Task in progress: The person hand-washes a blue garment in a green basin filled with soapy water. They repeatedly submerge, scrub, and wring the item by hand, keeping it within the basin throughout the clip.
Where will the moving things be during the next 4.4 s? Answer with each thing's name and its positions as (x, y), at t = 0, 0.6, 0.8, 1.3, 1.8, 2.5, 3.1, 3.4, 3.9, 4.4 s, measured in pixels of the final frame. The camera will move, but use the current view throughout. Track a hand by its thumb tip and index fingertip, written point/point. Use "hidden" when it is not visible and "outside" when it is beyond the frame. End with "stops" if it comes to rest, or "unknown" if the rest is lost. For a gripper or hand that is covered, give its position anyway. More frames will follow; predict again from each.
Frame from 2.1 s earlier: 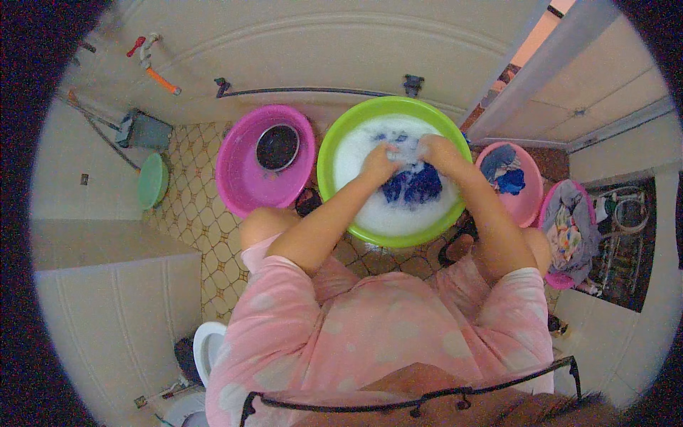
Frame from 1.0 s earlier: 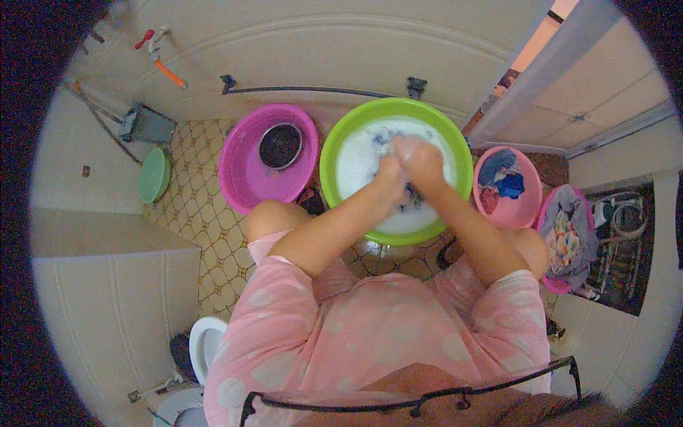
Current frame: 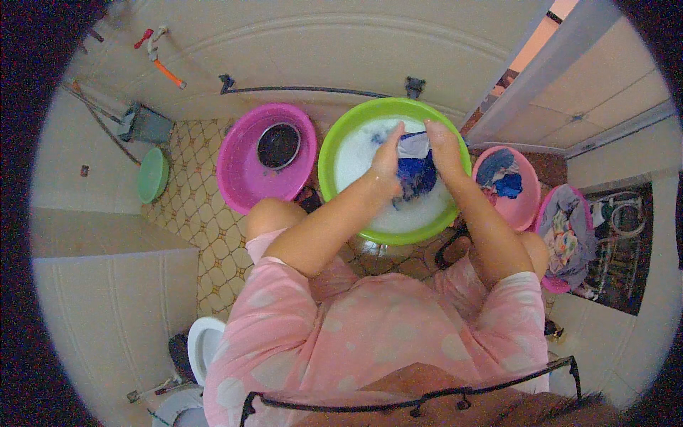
blue garment with grey waistband: (415, 168) (414, 170) (407, 168) (410, 165) (413, 150) (404, 198) (407, 173) (407, 180) (410, 173) (407, 178)
left hand: (405, 126)/(426, 134) (410, 138)/(410, 140) (387, 126)/(396, 124) (395, 135)/(389, 131) (398, 134)/(408, 141) (407, 141)/(420, 145) (395, 151)/(395, 141) (393, 170)/(394, 161) (396, 156)/(390, 147) (388, 137)/(393, 136)
right hand: (427, 125)/(425, 123) (433, 130)/(425, 131) (418, 145)/(417, 150) (436, 128)/(431, 127) (388, 168)/(391, 160) (396, 155)/(399, 151) (414, 148)/(417, 143) (419, 164)/(419, 162) (424, 138)/(424, 136) (403, 155)/(408, 159)

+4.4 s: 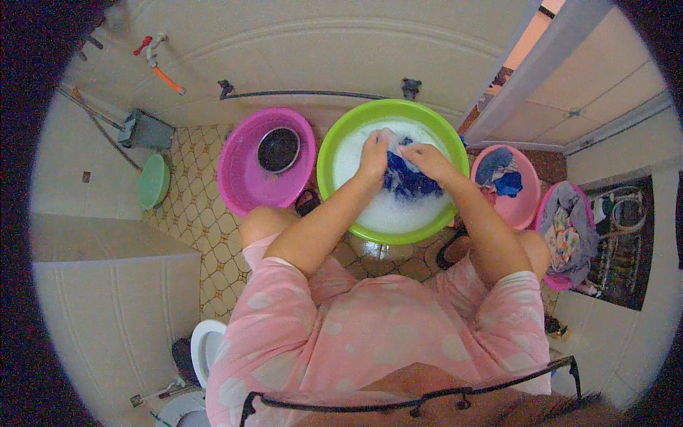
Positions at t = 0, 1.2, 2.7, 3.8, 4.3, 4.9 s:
blue garment with grey waistband: (407, 174) (417, 176) (410, 141) (411, 182) (408, 164) (399, 203)
left hand: (388, 133)/(393, 132) (412, 136)/(426, 140) (405, 131)/(421, 137) (411, 135)/(424, 138) (398, 118)/(396, 119) (387, 197)/(384, 195)
right hand: (403, 151)/(408, 156) (409, 128)/(416, 136) (389, 155)/(400, 153) (400, 146)/(406, 146) (402, 141)/(406, 132) (400, 195)/(399, 195)

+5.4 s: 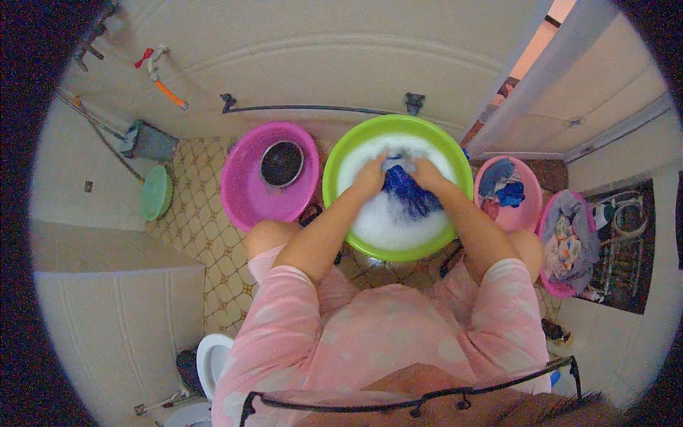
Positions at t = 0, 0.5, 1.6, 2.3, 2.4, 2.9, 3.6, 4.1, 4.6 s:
blue garment with grey waistband: (404, 186) (403, 213) (413, 190) (417, 173) (418, 175) (399, 170) (404, 175) (407, 188) (401, 201)
left hand: (386, 170)/(386, 154) (391, 148)/(407, 153) (409, 142)/(423, 149) (404, 148)/(409, 152) (409, 150)/(413, 153) (373, 129)/(377, 128) (392, 146)/(396, 150) (402, 142)/(414, 142) (403, 143)/(416, 145)
right hand: (411, 171)/(410, 161) (375, 173)/(381, 170) (401, 144)/(411, 147) (438, 125)/(431, 137) (432, 127)/(426, 138) (415, 151)/(416, 156) (411, 145)/(410, 143) (398, 144)/(404, 147) (388, 153)/(399, 152)

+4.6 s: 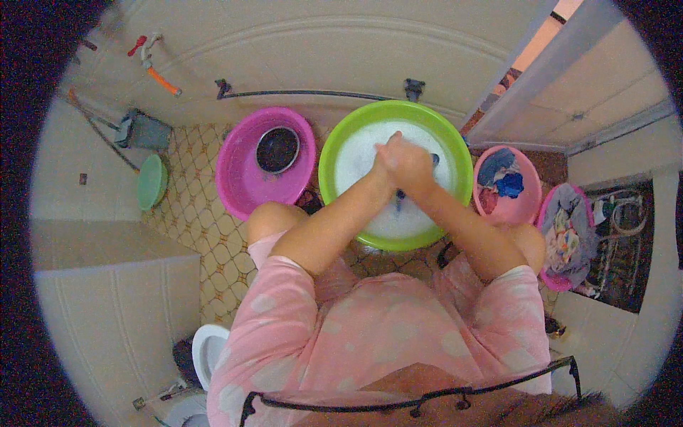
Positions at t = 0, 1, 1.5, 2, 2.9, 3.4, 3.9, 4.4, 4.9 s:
blue garment with grey waistband: (401, 195) (411, 190) (416, 178) (411, 169) (412, 166) (409, 168) (415, 181) (410, 189) (401, 195)
left hand: (405, 137)/(417, 139) (412, 141)/(420, 139) (415, 138)/(426, 142) (394, 127)/(401, 128) (390, 135)/(391, 130) (394, 147)/(390, 141) (407, 138)/(422, 138) (410, 133)/(422, 137) (399, 133)/(409, 135)
right hand: (389, 147)/(400, 146) (398, 137)/(410, 143) (404, 133)/(414, 134) (425, 142)/(422, 151) (422, 137)/(422, 129) (419, 143)/(421, 138) (404, 133)/(409, 133) (402, 137)/(408, 142) (399, 146)/(402, 138)

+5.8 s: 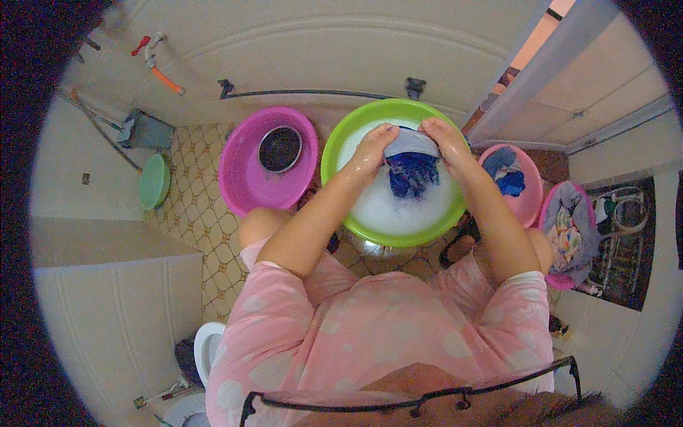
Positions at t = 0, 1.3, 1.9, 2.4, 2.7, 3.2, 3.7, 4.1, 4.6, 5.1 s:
blue garment with grey waistband: (411, 163) (401, 195) (409, 178) (414, 180) (414, 178) (410, 177) (404, 176) (398, 188) (397, 197) (402, 194)
left hand: (399, 130)/(403, 132) (391, 131)/(402, 138) (398, 128)/(412, 135) (406, 135)/(417, 136) (412, 135)/(423, 137) (403, 129)/(414, 135) (389, 146)/(380, 145) (384, 130)/(398, 137) (395, 136)/(406, 135) (407, 133)/(417, 136)
right hand: (424, 123)/(418, 130) (378, 152)/(382, 150) (399, 132)/(402, 133) (402, 130)/(408, 136) (403, 127)/(411, 132) (407, 125)/(413, 131) (410, 151)/(418, 144) (382, 143)/(387, 145) (375, 153)/(382, 155) (384, 148)/(393, 144)

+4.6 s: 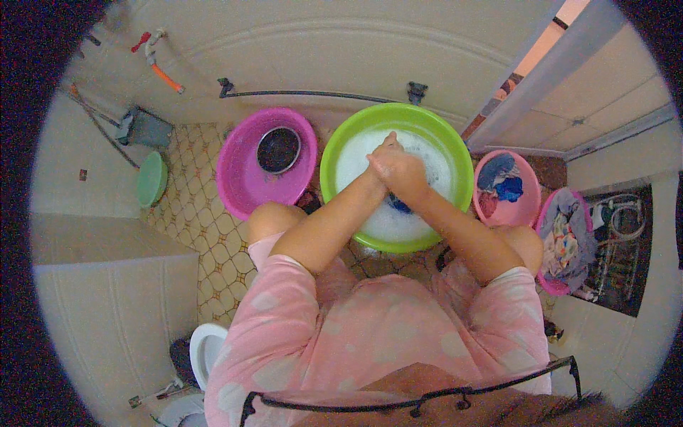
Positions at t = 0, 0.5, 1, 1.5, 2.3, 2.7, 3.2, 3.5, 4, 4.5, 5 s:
blue garment with grey waistband: (398, 202) (403, 198) (415, 179) (415, 172) (418, 157) (399, 194) (408, 187) (408, 166) (397, 174) (396, 166) (393, 159)
left hand: (398, 140)/(408, 139) (409, 138)/(419, 141) (418, 136)/(427, 139) (414, 133)/(426, 136) (396, 125)/(401, 129) (401, 132)/(410, 138) (410, 133)/(421, 141) (394, 122)/(410, 129) (395, 137)/(395, 144) (389, 128)/(393, 128) (362, 112)/(363, 108)
right hand: (377, 158)/(384, 159) (386, 153)/(396, 149) (403, 131)/(412, 135) (415, 132)/(415, 126) (450, 112)/(444, 117) (386, 155)/(392, 153) (395, 149)/(402, 141) (416, 126)/(415, 138) (405, 142)/(413, 147) (411, 147)/(416, 155) (426, 142)/(426, 143)

